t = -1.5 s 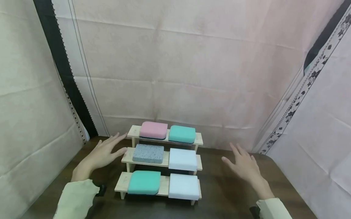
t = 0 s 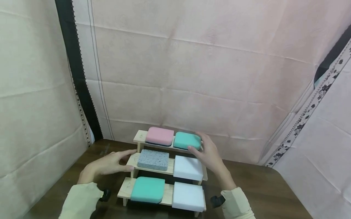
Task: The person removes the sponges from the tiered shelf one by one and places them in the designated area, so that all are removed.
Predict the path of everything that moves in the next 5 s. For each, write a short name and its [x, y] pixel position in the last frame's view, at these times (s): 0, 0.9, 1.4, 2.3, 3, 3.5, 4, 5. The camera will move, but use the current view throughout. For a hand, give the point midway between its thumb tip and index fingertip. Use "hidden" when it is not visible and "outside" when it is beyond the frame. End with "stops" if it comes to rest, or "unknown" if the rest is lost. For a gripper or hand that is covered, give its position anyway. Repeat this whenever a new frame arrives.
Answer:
teal sponge: [187, 141] [207, 147] [224, 149] [222, 168] [221, 170] [216, 169] stops
right hand: [190, 139] [212, 148] [228, 152] [223, 170] [221, 173] [222, 162] [211, 146] [158, 129]

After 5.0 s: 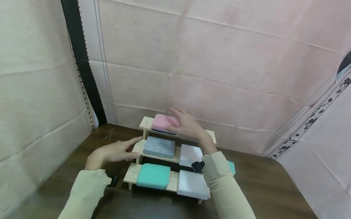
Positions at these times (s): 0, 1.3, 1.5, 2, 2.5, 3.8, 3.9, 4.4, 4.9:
pink sponge: [165, 124] [179, 124] [185, 124] [209, 124] [237, 132] [260, 178] [261, 181] [259, 184] [259, 183]
right hand: [165, 118] [175, 124] [182, 123] [204, 123] [231, 130] [254, 176] [253, 179] [251, 184] [250, 184]

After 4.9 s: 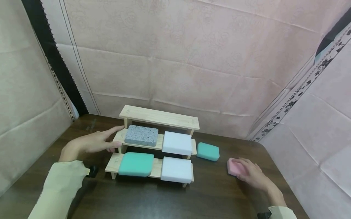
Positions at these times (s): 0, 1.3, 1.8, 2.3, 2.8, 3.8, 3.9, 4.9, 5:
pink sponge: [237, 167] [229, 162] stops
white sponge: [177, 143] [177, 143] [177, 143] [177, 144] [177, 143] [194, 151] [199, 152] [212, 170] [211, 172]
right hand: [233, 167] [206, 144] [188, 141] [180, 143] [179, 145] [198, 152] [202, 153] [216, 172] [215, 174]

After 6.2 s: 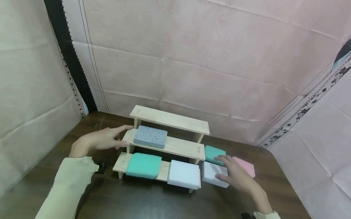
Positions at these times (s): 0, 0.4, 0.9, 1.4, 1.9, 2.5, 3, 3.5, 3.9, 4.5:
speckled blue-gray sponge: [150, 137] [150, 137] [150, 137] [150, 138] [160, 140] [174, 143] [187, 147] [200, 151] [214, 158] [228, 177]
right hand: [213, 166] [199, 154] [172, 144] [153, 141] [163, 143] [177, 147] [190, 151] [203, 155] [217, 163] [231, 180]

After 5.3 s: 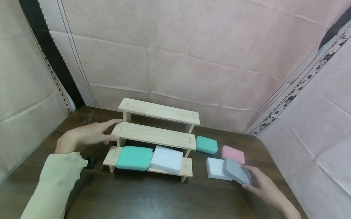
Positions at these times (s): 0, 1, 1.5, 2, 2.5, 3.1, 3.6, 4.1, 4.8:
speckled blue-gray sponge: [237, 172] [250, 179] [240, 176] [244, 177] [242, 175] stops
right hand: [241, 175] [254, 184] [244, 181] [248, 181] [232, 170] [202, 161] [178, 163] [172, 166] [164, 163]

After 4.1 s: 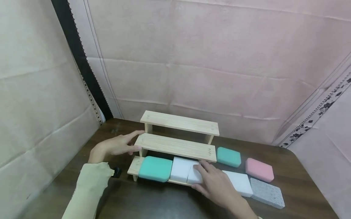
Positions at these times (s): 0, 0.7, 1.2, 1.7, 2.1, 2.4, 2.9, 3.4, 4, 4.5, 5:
white sponge: [186, 171] [188, 172] [206, 183] [230, 198] [238, 205] [238, 205] [237, 203] [242, 209] stops
teal sponge: [155, 168] [155, 168] [155, 168] [155, 168] [155, 168] [155, 168] [155, 168] [155, 168] [152, 169] [153, 168] [167, 168]
right hand: [191, 176] [184, 173] [206, 185] [232, 198] [238, 206] [237, 206] [237, 201] [199, 179] [152, 169] [153, 169] [166, 168]

